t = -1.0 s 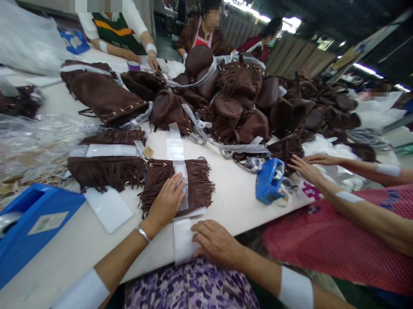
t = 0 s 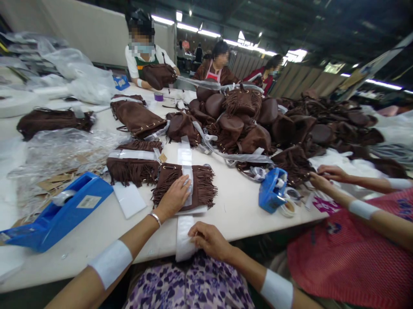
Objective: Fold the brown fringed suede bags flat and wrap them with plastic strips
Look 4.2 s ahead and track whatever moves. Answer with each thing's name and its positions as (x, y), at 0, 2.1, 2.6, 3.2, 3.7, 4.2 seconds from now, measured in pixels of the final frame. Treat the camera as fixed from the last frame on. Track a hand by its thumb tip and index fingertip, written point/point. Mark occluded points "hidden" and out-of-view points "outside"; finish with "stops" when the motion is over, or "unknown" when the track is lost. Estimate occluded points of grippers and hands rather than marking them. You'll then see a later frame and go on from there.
translucent plastic strip: (185, 223) (188, 211) (188, 212) (186, 208) (188, 186) (189, 185)
left hand: (189, 193)/(192, 183) (182, 188)/(192, 175) (184, 189)/(193, 175) (185, 184)/(193, 175) (184, 162)/(186, 166) (188, 170)/(193, 166)

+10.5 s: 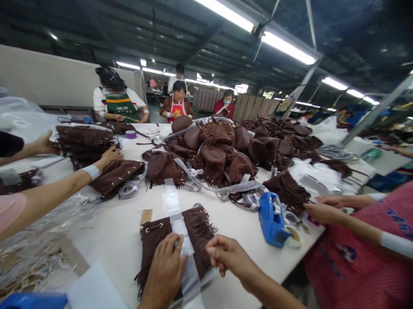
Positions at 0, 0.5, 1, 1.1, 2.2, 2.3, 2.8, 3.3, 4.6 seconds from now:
brown fringed suede bag with paper tag: (176, 253) (172, 253) (171, 253) (171, 254) (175, 253) (174, 251) (177, 249) (180, 249) (183, 243)
translucent plastic strip: (185, 249) (181, 244) (179, 241) (179, 242) (182, 247) (181, 246) (184, 250) (185, 244) (182, 241)
left hand: (183, 255)/(184, 238) (174, 256)/(182, 238) (175, 253)/(180, 240) (174, 254)/(180, 241) (178, 252)/(181, 241) (179, 252)/(181, 241) (180, 250)/(182, 237) (185, 259)/(185, 238) (179, 239)/(166, 218)
right hand: (207, 246)/(208, 251) (187, 258)/(183, 259) (184, 256)/(184, 253) (183, 258)/(186, 247) (184, 271)/(192, 267) (184, 270)/(192, 264) (202, 271)/(204, 263) (175, 224)/(170, 215) (189, 217)/(186, 203)

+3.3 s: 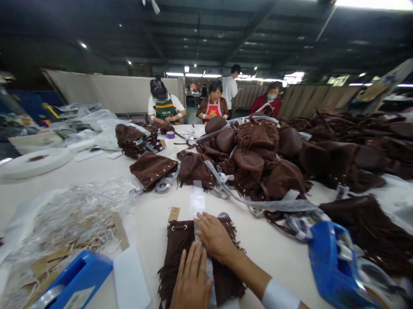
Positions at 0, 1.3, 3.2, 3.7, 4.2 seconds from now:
brown fringed suede bag with paper tag: (200, 262) (205, 267) (163, 225) (154, 231) (151, 227)
translucent plastic strip: (205, 257) (203, 253) (151, 212) (145, 216) (142, 214)
left hand: (205, 274)/(206, 251) (200, 249)/(190, 224) (125, 247)/(116, 246) unknown
right hand: (198, 233)/(194, 222) (213, 228)/(211, 211) (163, 202)/(166, 206) (156, 205)/(161, 208) (162, 210)/(167, 194)

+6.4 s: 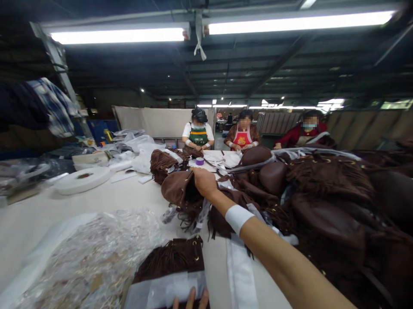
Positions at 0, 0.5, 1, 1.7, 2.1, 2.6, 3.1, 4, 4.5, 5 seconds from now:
brown fringed suede bag: (183, 191) (347, 304) hidden hidden outside outside outside hidden hidden hidden
brown fringed suede bag: hidden hidden outside outside outside (282, 183) (250, 196) stops
right hand: (197, 175)/(194, 173) (392, 226)/(364, 205) unknown

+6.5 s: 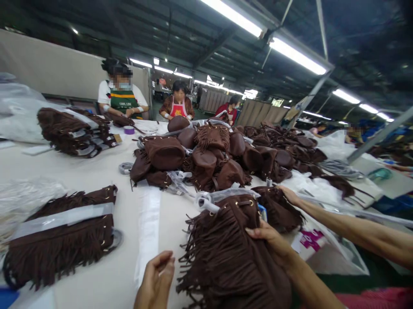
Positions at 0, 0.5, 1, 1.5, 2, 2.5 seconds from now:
brown fringed suede bag: (229, 257) (203, 255) (205, 244) (200, 232) (204, 227) (195, 234)
left hand: (165, 260)/(169, 251) (180, 246)/(152, 227) (181, 246)/(153, 231) (171, 243)/(169, 226) (194, 233)/(198, 231) (168, 240)/(170, 244)
right hand: (251, 235)/(240, 219) (232, 237)/(224, 233) (231, 220)/(228, 217) (200, 225)/(203, 231) (207, 231)/(201, 225) (208, 236)/(202, 230)

